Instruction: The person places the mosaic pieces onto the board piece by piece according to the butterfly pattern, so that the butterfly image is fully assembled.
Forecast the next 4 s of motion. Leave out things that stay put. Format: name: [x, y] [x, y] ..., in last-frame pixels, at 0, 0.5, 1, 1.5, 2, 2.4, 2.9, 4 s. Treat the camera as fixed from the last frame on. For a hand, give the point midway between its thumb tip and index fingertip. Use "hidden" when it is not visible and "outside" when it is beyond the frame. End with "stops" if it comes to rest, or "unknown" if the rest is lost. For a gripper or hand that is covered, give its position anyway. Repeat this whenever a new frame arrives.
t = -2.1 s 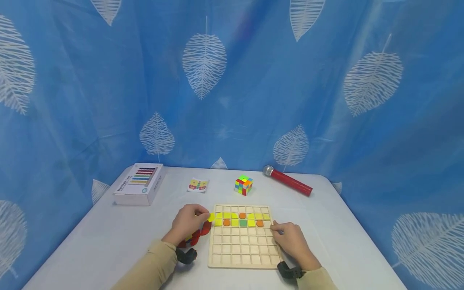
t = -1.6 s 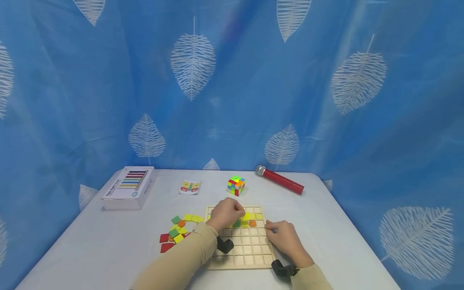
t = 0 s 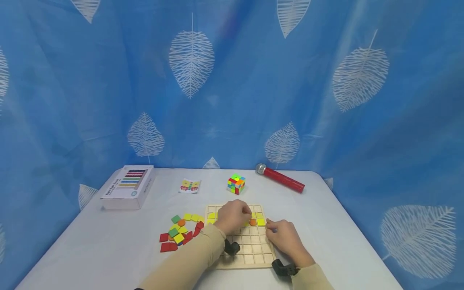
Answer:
yellow quarter-circle tile: [183, 230] [183, 230] [183, 230] [183, 229] [185, 226] [205, 232] [210, 233] [211, 230]
left hand: [250, 217] [184, 214] [181, 220] [185, 232] [188, 228] [207, 230] [212, 233] [207, 227]

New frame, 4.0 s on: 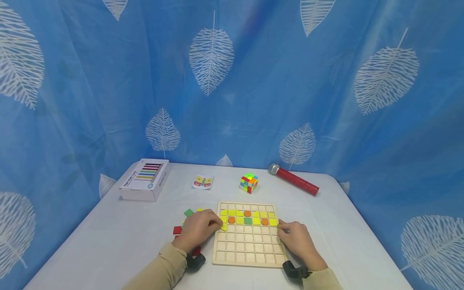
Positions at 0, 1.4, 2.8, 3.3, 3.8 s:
yellow square tile: [200, 210] [201, 212] [232, 227] stops
left hand: [220, 224] [201, 213] [232, 226] [229, 225] [207, 209]

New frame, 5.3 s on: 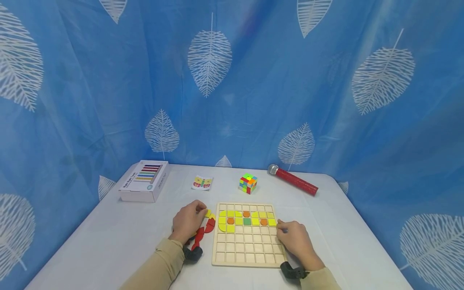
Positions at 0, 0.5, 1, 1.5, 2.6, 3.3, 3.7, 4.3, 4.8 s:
yellow square tile: [208, 213] [207, 212] [213, 211] [230, 219] [240, 229] stops
left hand: [206, 212] [206, 211] [212, 210] [230, 217] [240, 228] [215, 212] [185, 216] [189, 216] [189, 216]

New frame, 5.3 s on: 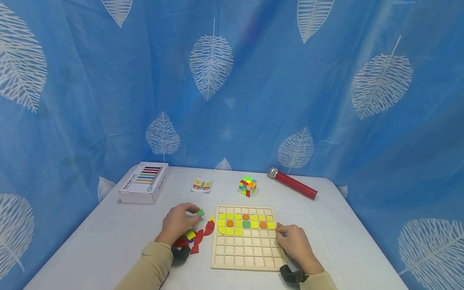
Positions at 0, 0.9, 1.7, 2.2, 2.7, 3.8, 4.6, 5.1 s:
green square tile: [200, 213] [245, 231] stops
yellow square tile: [187, 226] [187, 226] [187, 226] [187, 226] [187, 226] [188, 225] [188, 223] [203, 222]
left hand: [201, 216] [245, 233] [249, 236] [221, 219] [183, 223] [187, 229] [187, 229] [203, 226]

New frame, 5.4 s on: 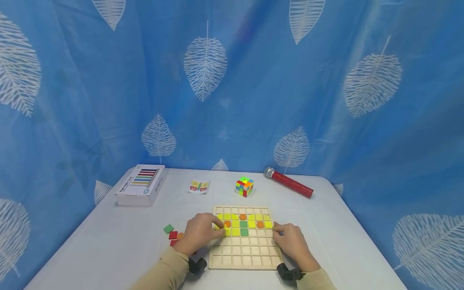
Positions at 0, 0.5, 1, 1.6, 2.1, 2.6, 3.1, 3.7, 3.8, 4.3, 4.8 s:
yellow square tile: [225, 227] [253, 232] stops
yellow square tile: [188, 236] [188, 236] [188, 236] [188, 236] [188, 236] [188, 236] [188, 232] [185, 227] [185, 226] stops
left hand: [225, 232] [252, 237] [254, 236] [253, 234] [197, 223] [185, 229] [190, 235] [186, 230] [185, 229] [182, 225] [194, 225]

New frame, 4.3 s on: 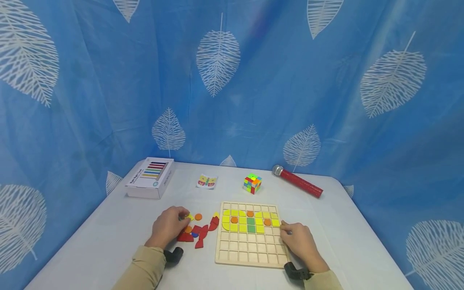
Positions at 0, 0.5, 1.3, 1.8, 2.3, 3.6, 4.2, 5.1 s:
yellow square tile: [190, 217] [190, 218] [189, 218] [189, 218] [189, 218] hidden [193, 215] [263, 225]
orange round tile: [198, 217] [199, 217] [244, 224] [264, 228] [270, 230] [199, 212] stops
left hand: [190, 220] [201, 220] [247, 223] [266, 226] [271, 229] [196, 214] [192, 217] [262, 223]

